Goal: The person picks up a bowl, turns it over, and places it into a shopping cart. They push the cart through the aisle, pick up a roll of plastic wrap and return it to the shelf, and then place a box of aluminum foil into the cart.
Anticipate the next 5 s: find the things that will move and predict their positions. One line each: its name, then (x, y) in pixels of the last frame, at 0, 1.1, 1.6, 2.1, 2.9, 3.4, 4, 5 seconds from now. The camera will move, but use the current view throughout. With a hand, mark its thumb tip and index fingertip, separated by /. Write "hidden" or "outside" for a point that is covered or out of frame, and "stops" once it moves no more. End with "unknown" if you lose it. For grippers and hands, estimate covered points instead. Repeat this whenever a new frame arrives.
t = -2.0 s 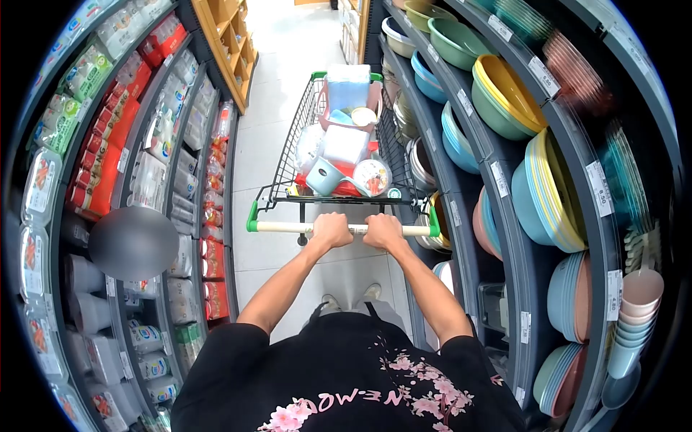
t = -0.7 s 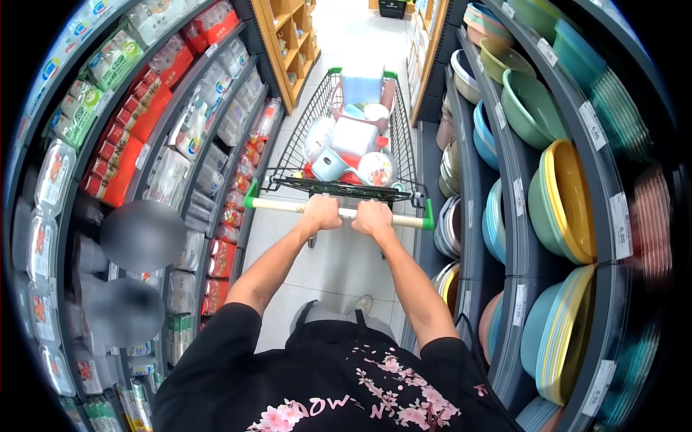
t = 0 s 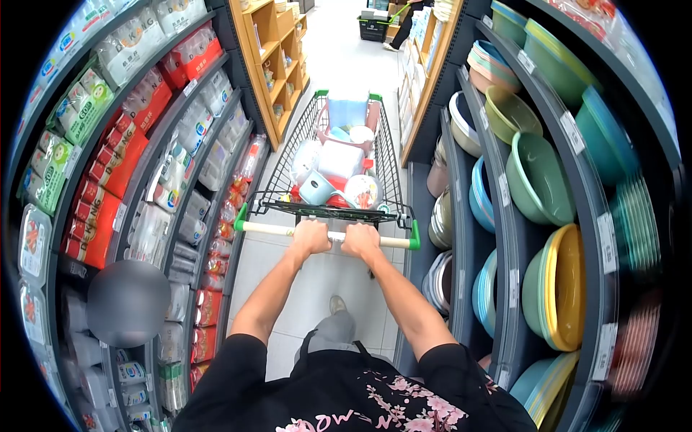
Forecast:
wire shopping cart with green trim: (337, 173) (326, 117) (330, 109) (318, 113) (298, 132) (287, 150) (276, 172) (264, 206)
left hand: (328, 241)/(322, 238) (327, 176)/(323, 175) (332, 166)/(326, 166) (326, 170)/(322, 171) (333, 189)/(328, 192) (340, 201)/(333, 204) (342, 227)/(337, 229) (340, 262)/(334, 265)
right hand: (352, 243)/(355, 240) (347, 175)/(351, 174) (353, 162)/(355, 161) (349, 162)/(350, 161) (354, 174)/(355, 173) (358, 183)/(354, 183) (359, 206)/(355, 206) (357, 241)/(354, 237)

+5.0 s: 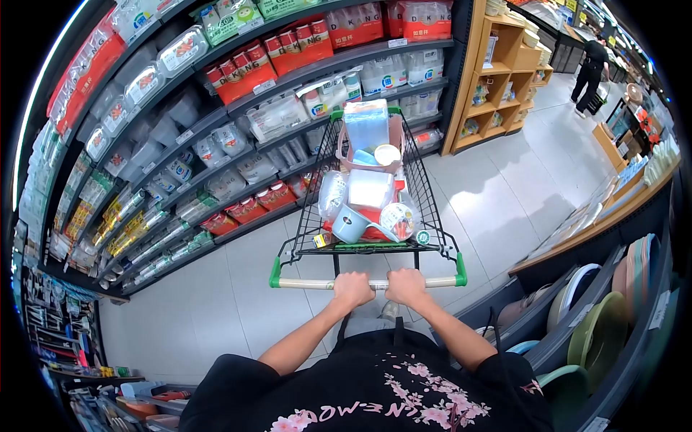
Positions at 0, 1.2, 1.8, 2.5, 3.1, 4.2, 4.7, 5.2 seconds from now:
wire shopping cart with green trim: (369, 200) (336, 207) (321, 219) (300, 237) (283, 246) (241, 258) (221, 270) (205, 284)
left hand: (370, 289)/(366, 285) (350, 296)/(346, 291) (353, 316)/(345, 304) (338, 325)/(325, 328) (332, 329)/(325, 328) (313, 309)/(310, 311) (294, 302)/(293, 305) (268, 302)/(268, 304)
right hand: (395, 290)/(397, 285) (375, 293)/(378, 289) (362, 307)/(366, 299) (349, 314)/(352, 306) (345, 318)/(350, 311) (322, 295)/(324, 289) (302, 289)/(301, 282) (274, 288)/(273, 282)

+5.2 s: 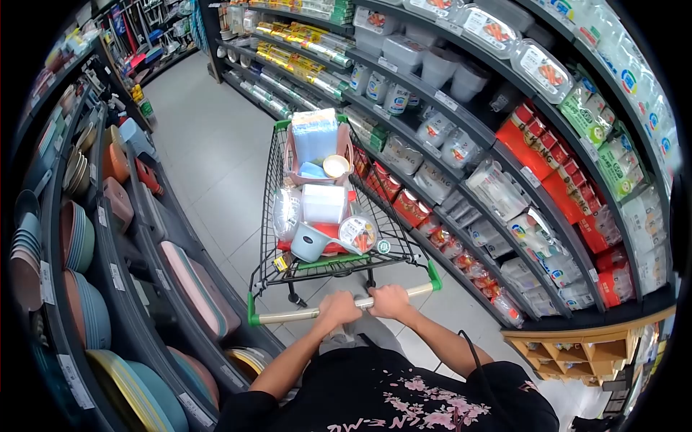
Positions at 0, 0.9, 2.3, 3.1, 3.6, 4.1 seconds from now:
wire shopping cart with green trim: (327, 213) (306, 154) (257, 100) (251, 82) (252, 75) (242, 68)
left hand: (357, 310)/(350, 305) (329, 228)/(321, 230) (286, 138)/(282, 141) (273, 116)/(269, 119) (262, 105)/(259, 108) (257, 91)/(251, 96)
right hand: (374, 306)/(377, 299) (344, 222)/(346, 219) (298, 134)/(301, 132) (283, 112)/(286, 110) (274, 101)/(274, 101) (253, 77)/(255, 79)

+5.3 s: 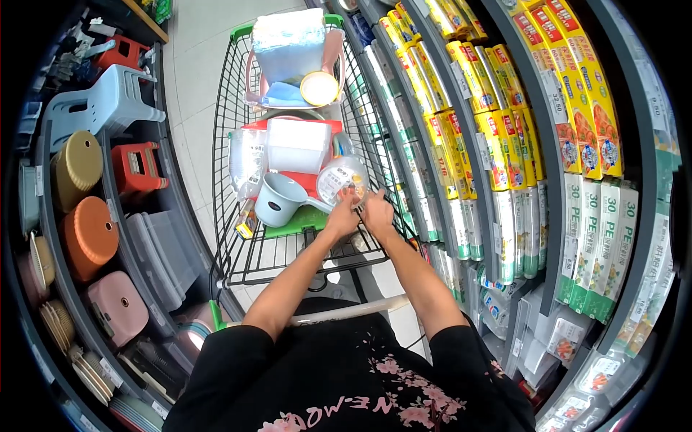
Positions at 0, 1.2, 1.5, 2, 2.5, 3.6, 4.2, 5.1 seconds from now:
green and white plastic wrap roll: (363, 205) (421, 198) (418, 187) (420, 212) (452, 226) (441, 178) (438, 192) (488, 205)
left hand: (355, 212)/(358, 199) (397, 195)/(404, 187) (486, 284)/(490, 238) (521, 383)/(547, 382) (507, 390)/(529, 398) (496, 401)/(491, 389) (511, 309)/(498, 287) (522, 212)/(524, 192)
right hand: (368, 213)/(374, 200) (532, 273)/(529, 272) (535, 266)/(518, 262) (540, 256)/(529, 244) (552, 234)/(541, 222) (579, 282)/(575, 267) (545, 304)/(535, 297) (523, 286)/(523, 289)

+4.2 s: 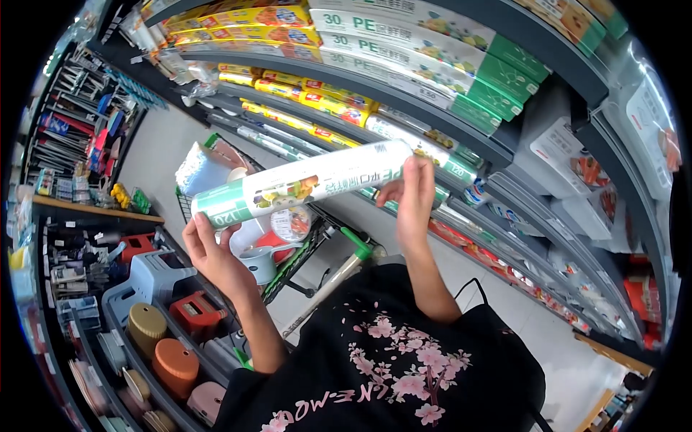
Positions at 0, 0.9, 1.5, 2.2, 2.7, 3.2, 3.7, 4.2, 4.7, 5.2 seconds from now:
green and white plastic wrap roll: (305, 180) (422, 139) (429, 138) hidden hidden hidden hidden hidden hidden hidden
yellow Glad aluminum foil box: (253, 294) (253, 294) (253, 294) (253, 294) (248, 292) (263, 296) (261, 296) (252, 296) (216, 306) (226, 234)
left hand: (198, 220)/(208, 214) (388, 118)/(375, 104) (396, 132)/(388, 111) (291, 238)/(294, 235) (240, 287)/(239, 289) (260, 294)/(253, 293) (256, 295)/(255, 295) (247, 301)/(239, 302) (186, 354)/(183, 353) (179, 318)/(163, 297)
right hand: (413, 161)/(405, 168) (457, 168)/(482, 169) (447, 169)/(476, 161) (307, 217)/(307, 208) (242, 292)/(243, 286) (249, 297)/(248, 288) (251, 302)/(250, 293) (245, 301)/(246, 293) (218, 261)/(224, 254) (248, 176)/(251, 148)

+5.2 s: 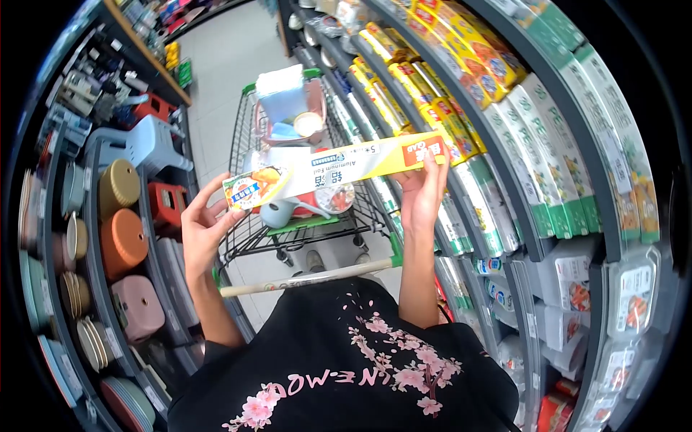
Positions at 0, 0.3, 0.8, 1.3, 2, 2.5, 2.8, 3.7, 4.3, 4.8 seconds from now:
yellow Glad aluminum foil box: (337, 168) (392, 157) (461, 175) (507, 204) (446, 143) (469, 175) (489, 182) (584, 198) (493, 156) (440, 139)
left hand: (244, 212)/(231, 178) (278, 158)/(279, 140) (373, 155)/(349, 99) (422, 264)/(445, 205) (477, 237)/(484, 191) (489, 218)/(504, 183) (518, 230)/(547, 181) (560, 132)/(545, 81) (431, 86)/(424, 73) (394, 97)/(366, 62)
right hand: (433, 154)/(436, 133) (495, 181)/(509, 161) (553, 224)/(556, 208) (556, 224)/(564, 204) (474, 242)/(525, 203) (525, 273)/(570, 257) (535, 284)/(576, 272) (602, 309)/(620, 307) (563, 245)/(563, 237) (538, 201)/(524, 200)

